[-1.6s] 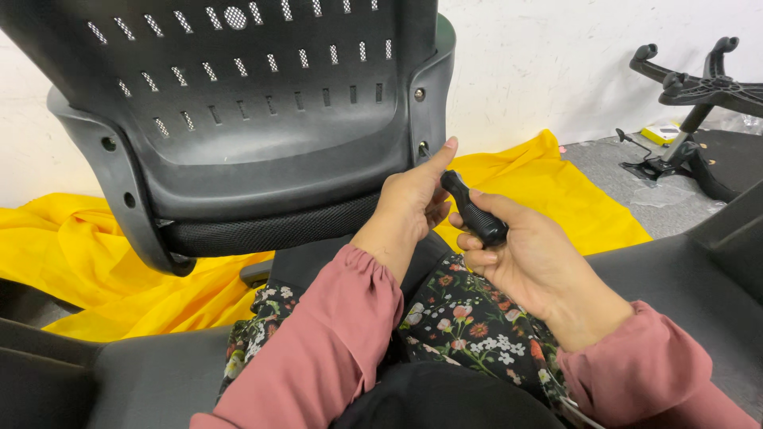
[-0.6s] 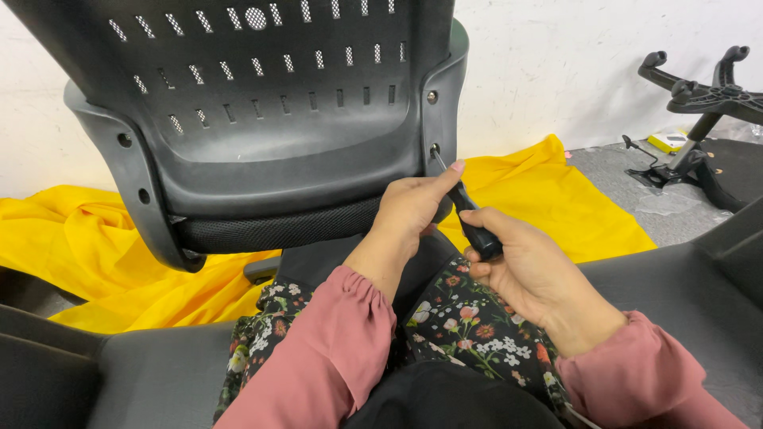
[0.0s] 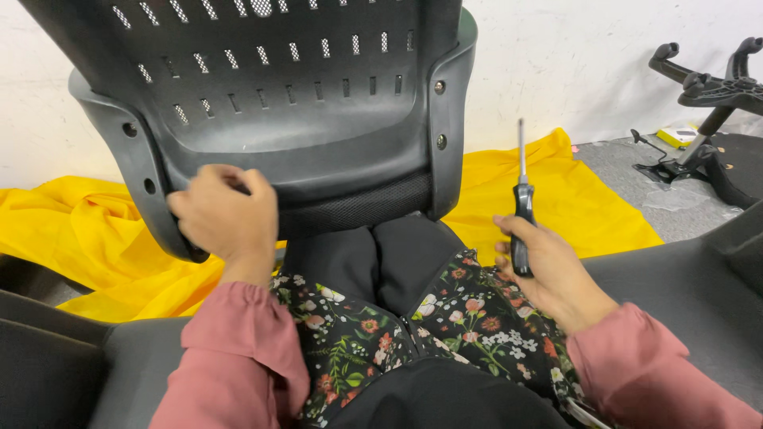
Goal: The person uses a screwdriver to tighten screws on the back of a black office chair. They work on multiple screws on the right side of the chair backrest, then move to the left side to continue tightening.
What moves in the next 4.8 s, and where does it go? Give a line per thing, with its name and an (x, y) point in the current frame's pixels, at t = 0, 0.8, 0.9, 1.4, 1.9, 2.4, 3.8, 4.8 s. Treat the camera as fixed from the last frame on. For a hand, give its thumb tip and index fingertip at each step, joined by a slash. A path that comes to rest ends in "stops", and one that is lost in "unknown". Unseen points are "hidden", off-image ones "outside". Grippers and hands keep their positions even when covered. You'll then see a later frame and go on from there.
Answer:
black-handled screwdriver: (522, 209) (471, 168) (473, 168) (471, 180) (466, 179) (482, 211) (463, 225) (463, 225)
black office chair: (286, 113) (292, 120) (292, 119) (299, 123) (293, 120) stops
left hand: (244, 176)/(238, 178) (195, 225)/(169, 244) (195, 227)/(169, 247) (198, 231)/(180, 247) (242, 246)/(189, 242) (474, 177)/(479, 194) (452, 189)/(468, 222) (451, 189)/(468, 219)
right hand: (502, 221)/(503, 227) (434, 203)/(458, 193) (435, 205)/(459, 193) (437, 215)/(456, 207) (438, 208)/(454, 212) (481, 218)/(459, 234) (465, 219)/(453, 246) (463, 218)/(455, 243)

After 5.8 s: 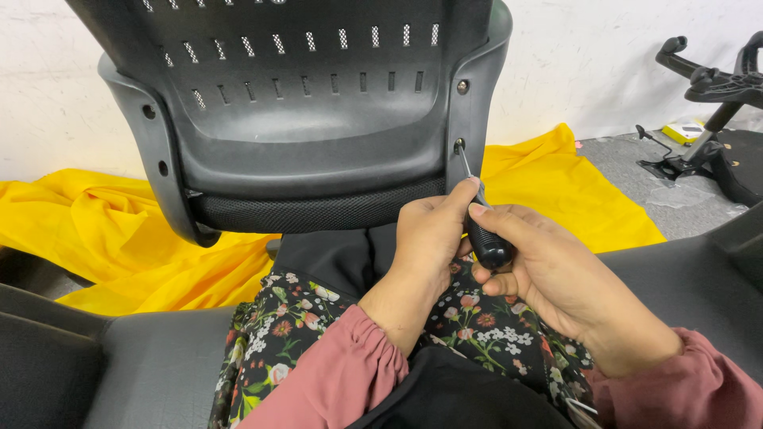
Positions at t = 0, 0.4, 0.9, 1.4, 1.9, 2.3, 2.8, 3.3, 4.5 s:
black-handled screwdriver: (480, 217) (477, 206) (490, 202) (483, 210) (486, 210) (479, 210) (482, 212) (484, 210) (468, 225)
left hand: (474, 175)/(482, 212) (466, 164)/(485, 197) (477, 167)/(474, 200) (471, 173)/(479, 194) (480, 179)/(472, 216) (464, 174)/(485, 195) (467, 175)/(482, 194) (481, 175)/(472, 202) (463, 187)/(482, 201)
right hand: (484, 206)/(467, 235) (510, 198)/(477, 208) (484, 212)/(505, 202) (519, 204)/(502, 219) (490, 226)/(532, 206) (493, 219)/(538, 192) (527, 189)/(526, 203) (472, 234)/(528, 190) (500, 221)/(498, 238)

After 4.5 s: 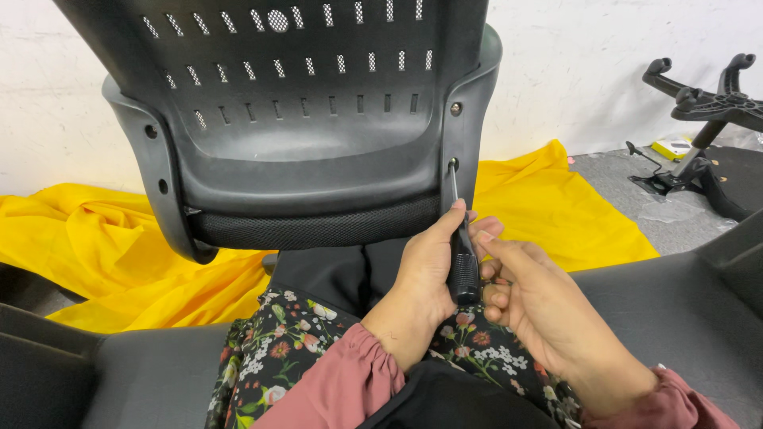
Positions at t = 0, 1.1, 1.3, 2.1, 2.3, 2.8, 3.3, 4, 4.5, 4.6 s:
black-handled screwdriver: (461, 241) (473, 229) (471, 234) (481, 232) (479, 232) (481, 229) (472, 230) (470, 228) (476, 230) (472, 234)
left hand: (456, 203)/(475, 217) (463, 195)/(473, 216) (471, 195)/(466, 210) (465, 206)/(471, 229) (462, 202)/(466, 226) (468, 191)/(484, 210) (476, 193)/(474, 218) (463, 195)/(465, 224) (469, 196)/(466, 228) (474, 198)/(468, 233)
right hand: (492, 237)/(490, 253) (512, 231)/(471, 246) (496, 240)/(480, 250) (489, 239)/(480, 255) (507, 228)/(470, 256) (527, 219)/(476, 255) (478, 250)/(479, 270) (494, 237)/(464, 243) (506, 232)/(477, 233) (493, 237)/(469, 234)

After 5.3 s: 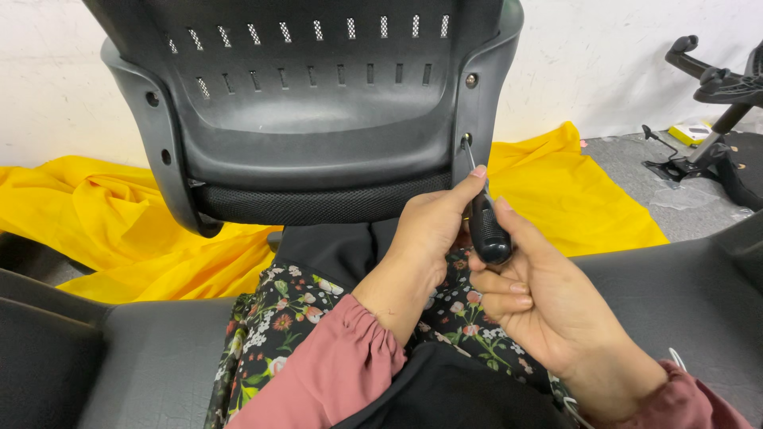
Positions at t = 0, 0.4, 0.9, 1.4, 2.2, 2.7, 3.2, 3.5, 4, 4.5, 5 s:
black-handled screwdriver: (482, 211) (480, 214) (484, 213) (482, 212) (475, 217) (475, 218) (462, 217) (465, 218) (468, 220) (465, 223) (461, 225)
left hand: (481, 167)/(485, 205) (488, 167)/(477, 207) (483, 172)/(486, 203) (466, 187)/(482, 182) (474, 178)/(487, 199) (481, 177)/(486, 197) (469, 178)/(477, 196) (470, 181)/(477, 200) (469, 187)/(479, 203) (465, 189)/(475, 203) (462, 190)/(478, 205)
right hand: (503, 200)/(474, 223) (497, 209)/(479, 235) (507, 212)/(478, 223) (516, 226)/(485, 230) (501, 233)/(473, 248) (497, 222)/(476, 227) (533, 157)/(514, 185) (500, 111)/(490, 117) (486, 118)/(474, 126) (484, 124)/(465, 130) (485, 153)/(498, 152)

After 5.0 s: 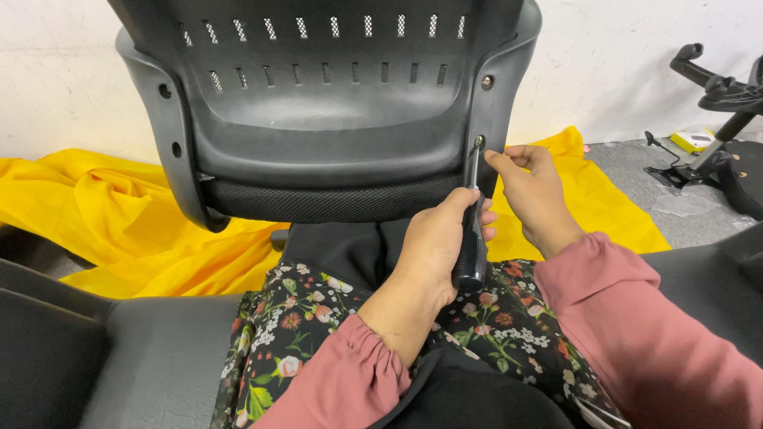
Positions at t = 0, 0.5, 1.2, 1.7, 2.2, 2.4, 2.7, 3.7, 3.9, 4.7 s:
black-handled screwdriver: (471, 226) (472, 220) (475, 222) (508, 221) (503, 224) (504, 217) (500, 213) (493, 217) stops
left hand: (474, 191)/(489, 206) (475, 183)/(491, 198) (475, 181)/(491, 199) (508, 186)/(501, 219) (505, 185)/(500, 214) (501, 180)/(503, 199) (494, 178)/(498, 201) (479, 183)/(499, 197) (497, 174)/(493, 208) (488, 185)/(491, 188)
right hand: (495, 154)/(508, 153) (504, 191)/(505, 193) (503, 239)/(471, 258) (520, 222)/(507, 230) (517, 231)/(492, 244) (539, 229)/(499, 240) (531, 230)/(495, 231) (523, 236)/(484, 241) (517, 232)/(489, 237) (511, 234)/(484, 243)

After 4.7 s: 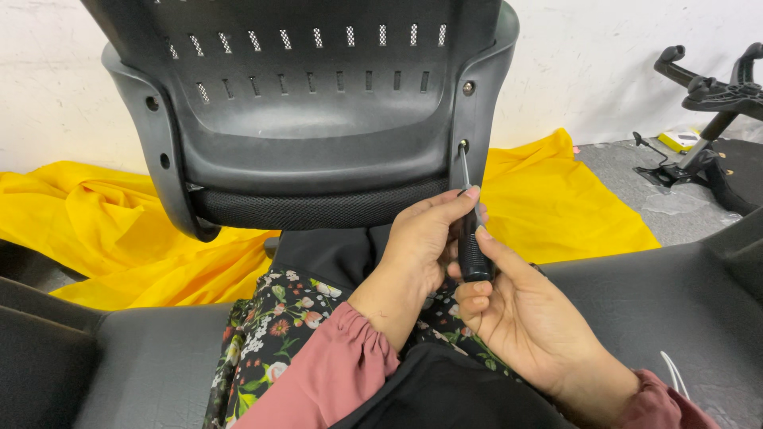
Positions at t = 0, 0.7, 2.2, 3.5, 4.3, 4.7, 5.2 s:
black-handled screwdriver: (471, 223) (472, 219) (479, 220) (472, 226) (467, 234) (478, 230) (490, 221)
left hand: (470, 189)/(474, 192) (461, 188)/(474, 194) (473, 179)/(480, 199) (472, 188)/(483, 192) (466, 203)/(477, 201) (476, 191)/(483, 209) (477, 188)/(498, 201)
right hand: (491, 235)/(466, 245) (503, 234)/(463, 249) (506, 219)/(468, 242) (496, 233)/(470, 243) (488, 248)/(463, 263) (501, 236)/(478, 242) (500, 236)/(481, 244)

